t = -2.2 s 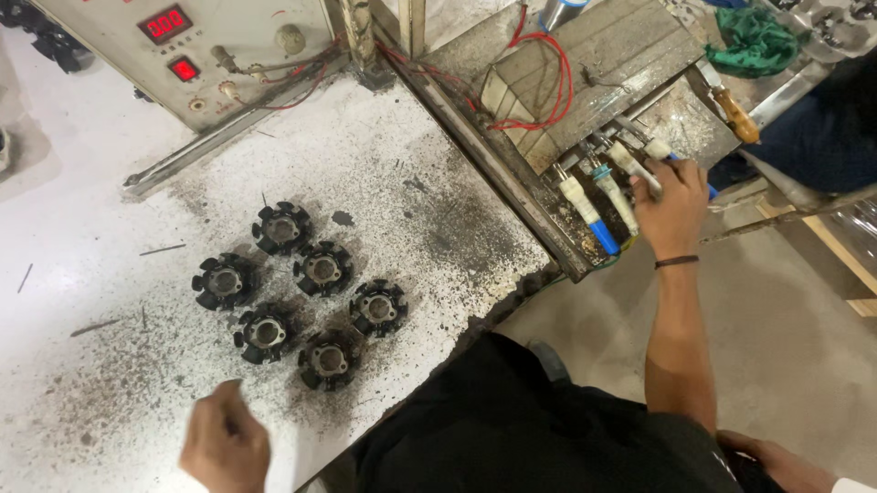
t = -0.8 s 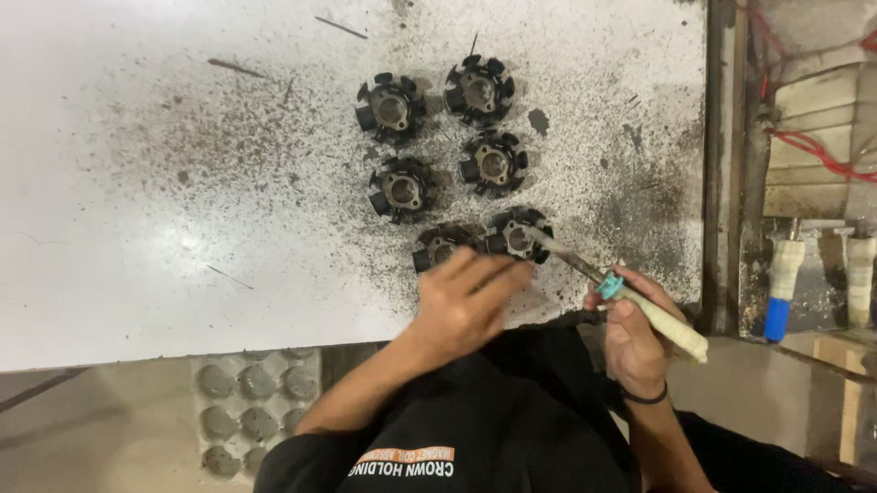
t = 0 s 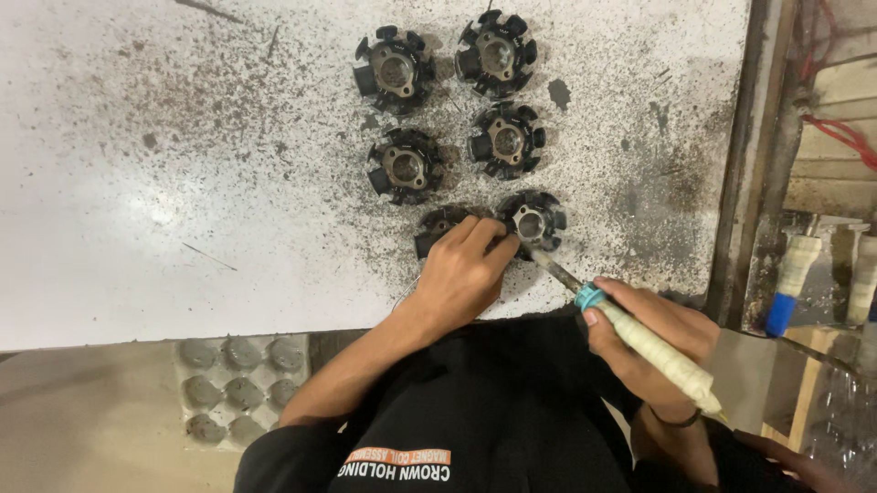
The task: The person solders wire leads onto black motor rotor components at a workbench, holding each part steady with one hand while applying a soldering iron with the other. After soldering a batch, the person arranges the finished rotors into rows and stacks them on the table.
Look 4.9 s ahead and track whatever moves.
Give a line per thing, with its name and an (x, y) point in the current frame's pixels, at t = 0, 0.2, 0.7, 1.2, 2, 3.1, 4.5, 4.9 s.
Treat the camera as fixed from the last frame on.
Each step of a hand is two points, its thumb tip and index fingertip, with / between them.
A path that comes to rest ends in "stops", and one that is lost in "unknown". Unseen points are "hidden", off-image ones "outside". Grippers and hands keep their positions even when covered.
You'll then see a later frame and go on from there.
cream soldering iron with teal collar: (608, 312) (613, 299) (636, 228) (608, 205) (618, 116) (613, 49) (529, 86) (524, 208)
thin solder wire: hidden (411, 296) (377, 301) (375, 307) (361, 277) (354, 299) (317, 292) hidden
left hand: (493, 261)/(512, 242) (498, 257)/(517, 236) (458, 158)/(489, 131) (466, 174)/(480, 152) (440, 69)/(463, 37) (425, 61)/(443, 45) (339, 105)/(350, 94) (365, 202)/(378, 173)
right hand: (595, 309)/(608, 279) (595, 296)/(608, 266) (630, 229)/(627, 206) (594, 201)/(600, 178) (616, 121)/(613, 98) (600, 45)/(596, 21) (510, 92)/(501, 61) (516, 210)/(515, 182)

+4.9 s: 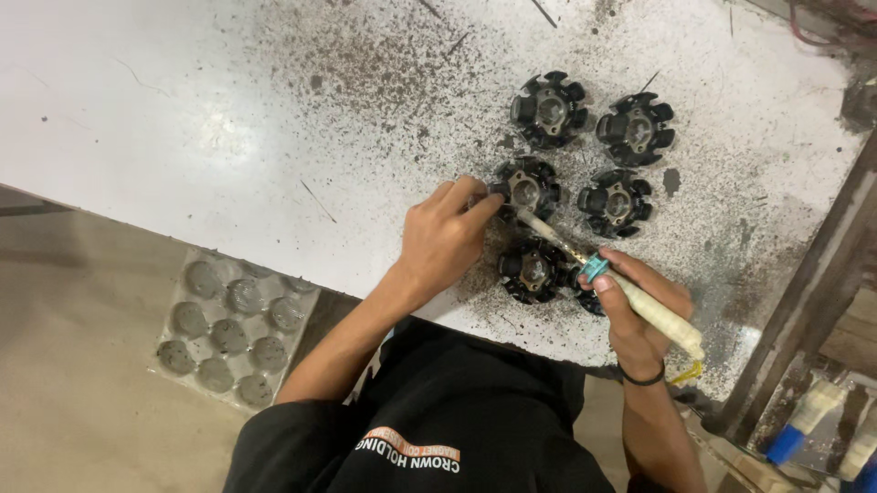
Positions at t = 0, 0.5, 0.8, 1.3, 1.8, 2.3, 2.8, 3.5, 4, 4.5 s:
cream soldering iron with teal collar: (610, 279) (584, 269) (642, 291) (598, 378) (580, 384) (634, 351) (596, 377) (597, 373) outside (855, 490)
thin solder wire: hidden hidden hidden (381, 318) (386, 315) (387, 312) (388, 309) (395, 313) (583, 441) (586, 443)
left hand: (470, 219)/(495, 201) (492, 227)/(506, 205) (482, 236)/(501, 225) (486, 290)/(510, 275) (487, 302)/(509, 287) (542, 344)/(543, 325) (484, 297)/(501, 281) (493, 301)/(507, 283) (570, 425)/(582, 428) (577, 429)/(592, 435)
right hand: (602, 279)/(607, 254) (568, 268)/(585, 239) (627, 290)/(633, 262) (591, 368)/(601, 342) (563, 376)/(582, 347) (654, 363)/(634, 334) (596, 372)/(594, 348) (598, 367)/(604, 345) outside outside/(853, 473)

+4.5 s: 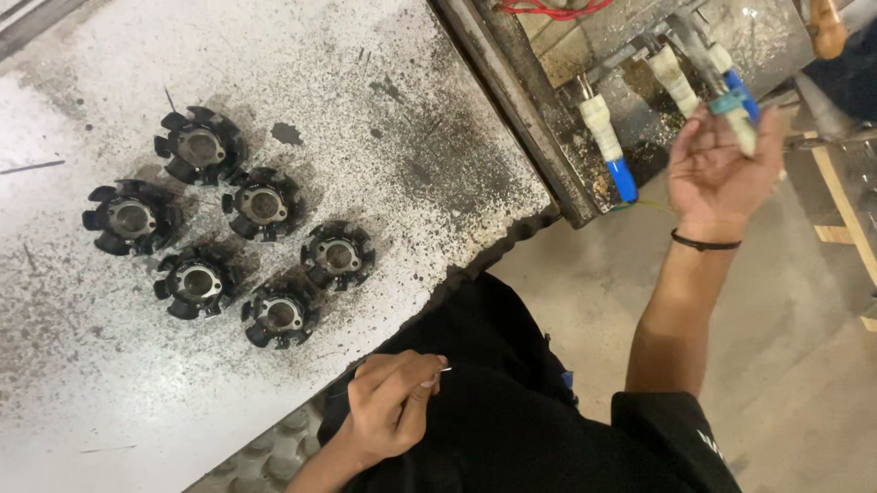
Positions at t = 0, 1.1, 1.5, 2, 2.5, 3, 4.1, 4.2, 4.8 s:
cream soldering iron with teal collar: (736, 116) hidden hidden hidden hidden hidden hidden hidden (470, 209)
blue-handled soldering iron: (722, 63) (459, 191) (510, 230) (499, 269) (492, 278) (487, 270) (403, 196) (403, 199) (418, 153)
thin solder wire: (444, 370) (411, 237) (277, 378) (271, 325) (273, 322) hidden (144, 293) (182, 291) (214, 437)
left hand: (431, 367)/(439, 361) (403, 262)/(410, 250) (259, 378)/(250, 370) (288, 340)/(275, 323) (285, 347)/(280, 321) (291, 340)/(280, 321) (142, 333)/(122, 303) (186, 314)/(168, 285) (220, 296)/(207, 280)
right hand: (778, 110)/(723, 103) (432, 335)/(432, 292) (462, 244)/(428, 239) (417, 308)/(400, 283) (408, 313)/(396, 293) (409, 305)/(397, 288) (313, 246)/(303, 225) (311, 246)/(300, 227) (311, 220)/(303, 209)

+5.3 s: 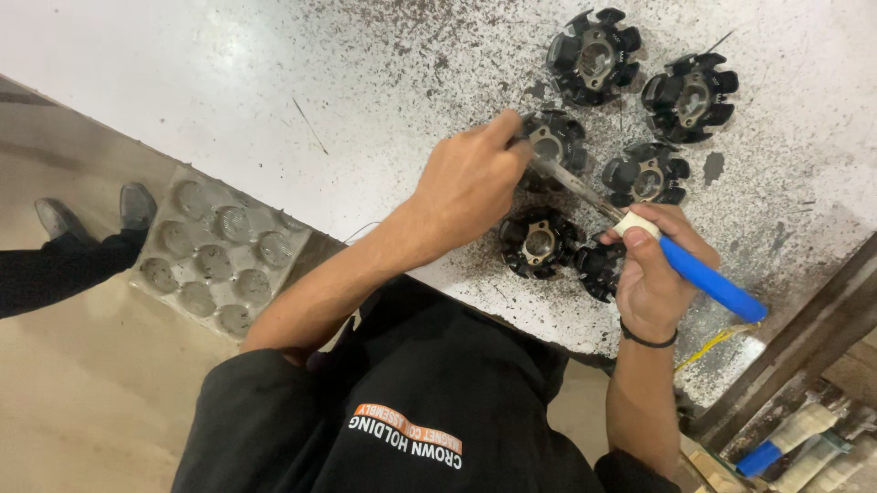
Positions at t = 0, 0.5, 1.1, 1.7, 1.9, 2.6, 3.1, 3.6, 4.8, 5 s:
blue-handled soldering iron: (645, 233) (643, 234) (674, 242) (673, 159) (676, 159) (679, 156) (744, 165) (743, 206) (735, 204) (736, 204)
thin solder wire: (364, 229) (365, 230) (372, 230) (378, 229) (385, 221) (382, 230) (391, 222) hidden hidden hidden
left hand: (507, 164)/(515, 155) (508, 167)/(521, 149) (509, 164)/(521, 147) (542, 59)/(559, 50) (556, 59)/(566, 51) (551, 66)/(564, 55) (566, 51)/(565, 51) (670, 64)/(702, 60) (633, 107)/(651, 97) (627, 109)/(640, 100)
right hand: (639, 231)/(639, 211) (637, 232)/(639, 210) (674, 243)/(677, 220) (668, 159)/(675, 139) (668, 158)/(674, 136) (674, 154)/(682, 133) (767, 172)/(751, 140) (748, 205)/(744, 183) (739, 199)/(729, 179) (739, 199)/(730, 178)

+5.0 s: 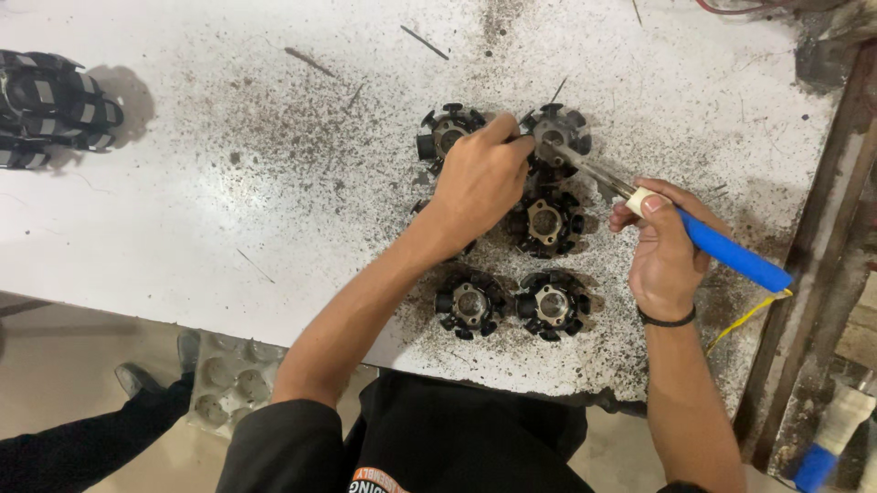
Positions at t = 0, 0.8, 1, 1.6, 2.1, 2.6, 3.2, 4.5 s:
blue-handled soldering iron: (654, 207) (688, 266) (643, 284) (630, 285) (634, 280) (632, 279) (632, 380) (634, 373)
left hand: (517, 160)/(525, 149) (496, 181)/(502, 166) (506, 222)/(522, 212) (506, 232)/(522, 217) (506, 228)/(522, 215) (516, 215)/(521, 208) (516, 313)/(525, 303) (511, 313)/(522, 302)
right hand: (653, 203)/(640, 185) (686, 259)/(675, 241) (639, 286)/(630, 264) (627, 282)/(617, 260) (632, 276)/(623, 254) (630, 277)/(621, 257) (631, 379)/(625, 351) (634, 374)/(624, 350)

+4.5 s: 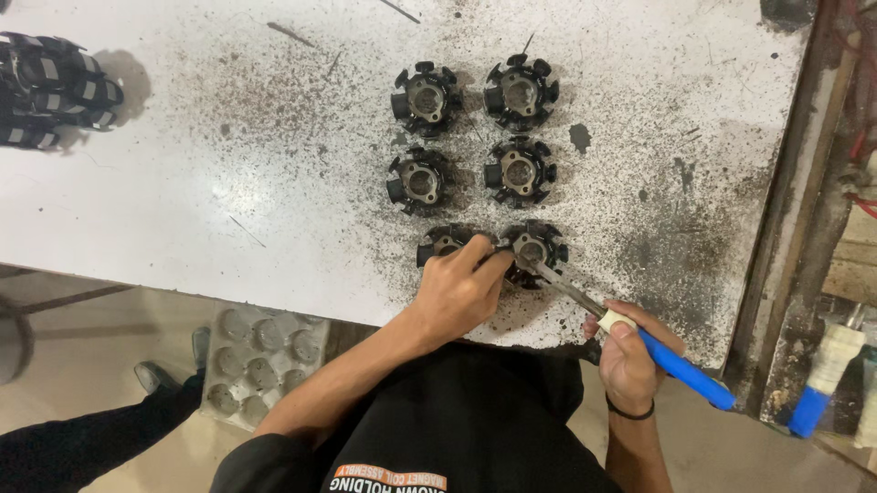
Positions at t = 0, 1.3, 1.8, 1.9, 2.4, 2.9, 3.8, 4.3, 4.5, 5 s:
blue-handled soldering iron: (623, 329) (604, 249) (660, 275) (608, 270) (592, 221) (627, 225) (689, 233) (682, 224) (684, 237) (645, 234)
thin solder wire: hidden hidden hidden (523, 256) (528, 239) (524, 261) (519, 292) (522, 292) (514, 298) (490, 304)
black motor rotor: (44, 66) (44, 66) (44, 66) (44, 66) (44, 66) (26, 47) (358, 98) (356, 90) stops
black motor rotor: (66, 85) (66, 85) (66, 85) (66, 85) (66, 85) (59, 54) (188, 96) (353, 185) (359, 166) (359, 166)
black motor rotor: (85, 105) (85, 105) (85, 105) (85, 105) (85, 105) (59, 71) (164, 114) (164, 114) (179, 103) (394, 244)
left hand: (496, 270)/(505, 257) (489, 187)/(495, 177) (468, 212)/(479, 197) (496, 263)/(512, 246) (510, 261)/(507, 238) (96, 24)/outside (363, 127)/(338, 90) (357, 213)/(354, 192) (277, 104)/(243, 85) (415, 278)/(385, 248)
right hand: (623, 329)/(613, 307) (599, 250)/(597, 224) (666, 305)/(661, 243) (593, 286)/(615, 249) (540, 225)/(586, 204) (567, 146)/(580, 139) (672, 230)/(685, 185) (686, 204)/(618, 233) (650, 217)/(601, 239) (596, 239)/(641, 216)

